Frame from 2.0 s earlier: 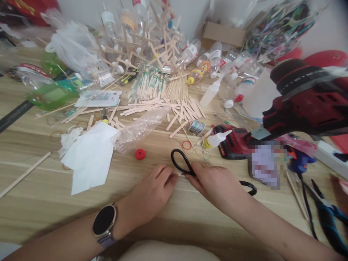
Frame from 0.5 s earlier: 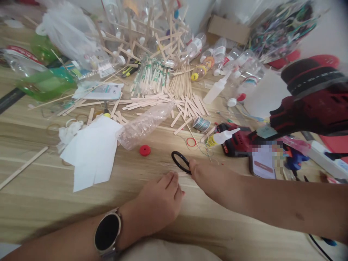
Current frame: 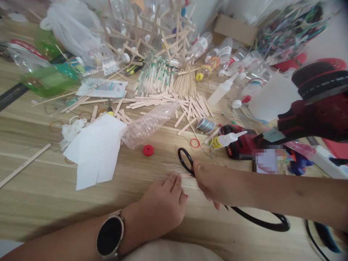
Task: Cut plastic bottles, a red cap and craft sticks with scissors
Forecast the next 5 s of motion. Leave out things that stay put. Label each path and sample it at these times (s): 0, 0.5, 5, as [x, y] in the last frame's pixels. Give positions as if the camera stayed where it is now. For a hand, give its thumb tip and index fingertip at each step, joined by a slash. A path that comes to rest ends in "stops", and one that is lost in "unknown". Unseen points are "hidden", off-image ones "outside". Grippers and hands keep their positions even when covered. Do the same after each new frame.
black scissors: [188, 171] [185, 172] [196, 174]
flat wooden craft stick: [185, 175] hidden [182, 158]
left hand: [185, 194]/[182, 190] [186, 196]/[182, 190] [172, 173]/[175, 175]

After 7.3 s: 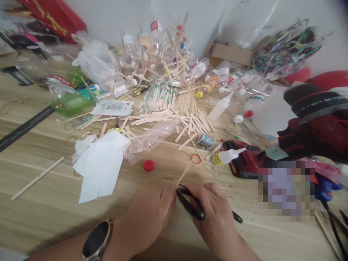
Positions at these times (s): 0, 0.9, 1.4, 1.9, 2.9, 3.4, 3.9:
black scissors: [193, 209] [236, 166] [269, 186] [253, 188] [222, 215] [216, 205] [217, 219]
flat wooden craft stick: [183, 175] [202, 161] [224, 175] [223, 173] [201, 187] [198, 192] [198, 189]
left hand: [168, 195]/[175, 189] outside unknown
right hand: [196, 192]/[183, 190] [219, 164]/[221, 173] [244, 178]/[254, 194] [232, 186]/[233, 192] [204, 200]/[202, 204] [205, 198]/[202, 201] [204, 201]/[200, 207]

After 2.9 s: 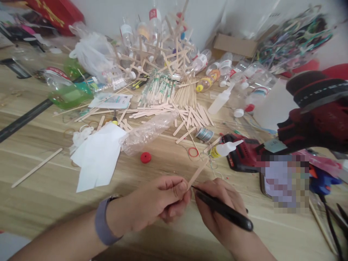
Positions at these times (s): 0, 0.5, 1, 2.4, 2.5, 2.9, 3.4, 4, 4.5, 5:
black scissors: [215, 204] [209, 195] [210, 208] [205, 213] [204, 211] [216, 200] [206, 214] [213, 202] [208, 226] [219, 210]
flat wooden craft stick: [195, 177] [193, 182] [192, 179] [198, 186] [196, 184] [198, 186] [196, 186] [197, 187] [202, 198] [198, 190]
left hand: [194, 180]/[185, 202] [193, 183]/[183, 205] [193, 184]/[181, 205] [196, 196]/[183, 214] [196, 194]/[184, 211] [194, 187]/[179, 210] [196, 191]/[182, 216] [194, 190]/[177, 212] [198, 202]/[180, 231] [194, 191]/[179, 213]
right hand: [198, 190]/[196, 194] [198, 188]/[196, 191] [198, 191]/[194, 196] [209, 204]/[194, 200] [209, 202]/[194, 197] [198, 196]/[195, 200] [204, 201]/[195, 202] [198, 195]/[195, 198] [213, 215]/[198, 208] [197, 199]/[194, 204]

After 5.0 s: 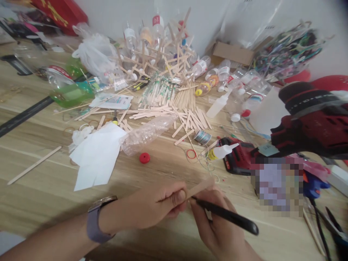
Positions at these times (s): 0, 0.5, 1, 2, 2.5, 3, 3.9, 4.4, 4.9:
black scissors: [215, 210] [216, 212] [215, 202] [204, 212] [204, 206] [201, 213] [207, 201] [209, 201] [199, 210]
flat wooden craft stick: [196, 190] [195, 188] [195, 183] [192, 175] [193, 176] [193, 175] [192, 183] [193, 183] [191, 176]
left hand: [191, 191]/[177, 212] [193, 190]/[179, 213] [191, 185]/[179, 207] [183, 191]/[189, 191] [183, 190]/[187, 192] [182, 190]/[187, 191] [180, 203]/[188, 181] [178, 204]/[187, 182] [176, 202]/[185, 183]
right hand: [194, 199]/[191, 203] [195, 197]/[192, 201] [194, 193]/[192, 198] [200, 195]/[191, 195] [194, 194]/[192, 194] [200, 195]/[189, 192] [194, 192]/[193, 197] [193, 191]/[193, 201] [201, 194]/[188, 192]

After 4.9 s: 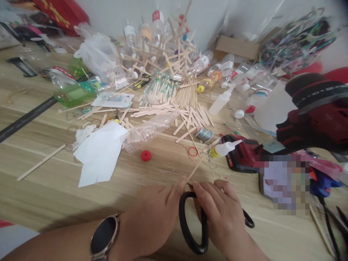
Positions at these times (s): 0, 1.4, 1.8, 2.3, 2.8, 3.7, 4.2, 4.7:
black scissors: [200, 207] [212, 195] [201, 212] [206, 210] [204, 209] [208, 198] [216, 210] [217, 205]
flat wooden craft stick: [192, 173] [201, 181] [198, 175] [196, 176] [192, 172] [201, 194] [195, 182] [195, 182]
left hand: [176, 199]/[186, 180] [184, 204]/[198, 176] [179, 203]/[191, 178] [175, 200]/[191, 178] [186, 203]/[193, 182] [192, 188]/[180, 200] [193, 184]/[181, 214] [194, 185]/[181, 214]
right hand: [202, 191]/[188, 189] [195, 186]/[197, 204] [204, 195]/[192, 192] [200, 191]/[193, 194] [198, 191]/[190, 189] [190, 195]/[196, 205] [195, 195]/[193, 201] [194, 194]/[193, 201]

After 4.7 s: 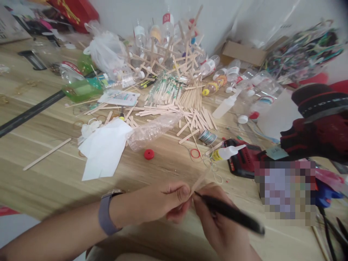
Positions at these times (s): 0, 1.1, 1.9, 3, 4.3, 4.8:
black scissors: [219, 207] [213, 221] [211, 211] [215, 199] [210, 212] [218, 201]
flat wooden craft stick: [198, 183] [200, 186] [196, 184] [208, 204] [197, 182] [200, 187]
left hand: [197, 185]/[183, 213] [197, 189]/[179, 211] [196, 185]/[186, 203] [198, 195]/[181, 209] [198, 187]/[181, 211] [197, 190]/[180, 209]
right hand: [196, 194]/[195, 201] [200, 197]/[194, 203] [203, 195]/[192, 193] [204, 199]/[201, 211] [205, 193]/[196, 193] [201, 193]/[200, 208]

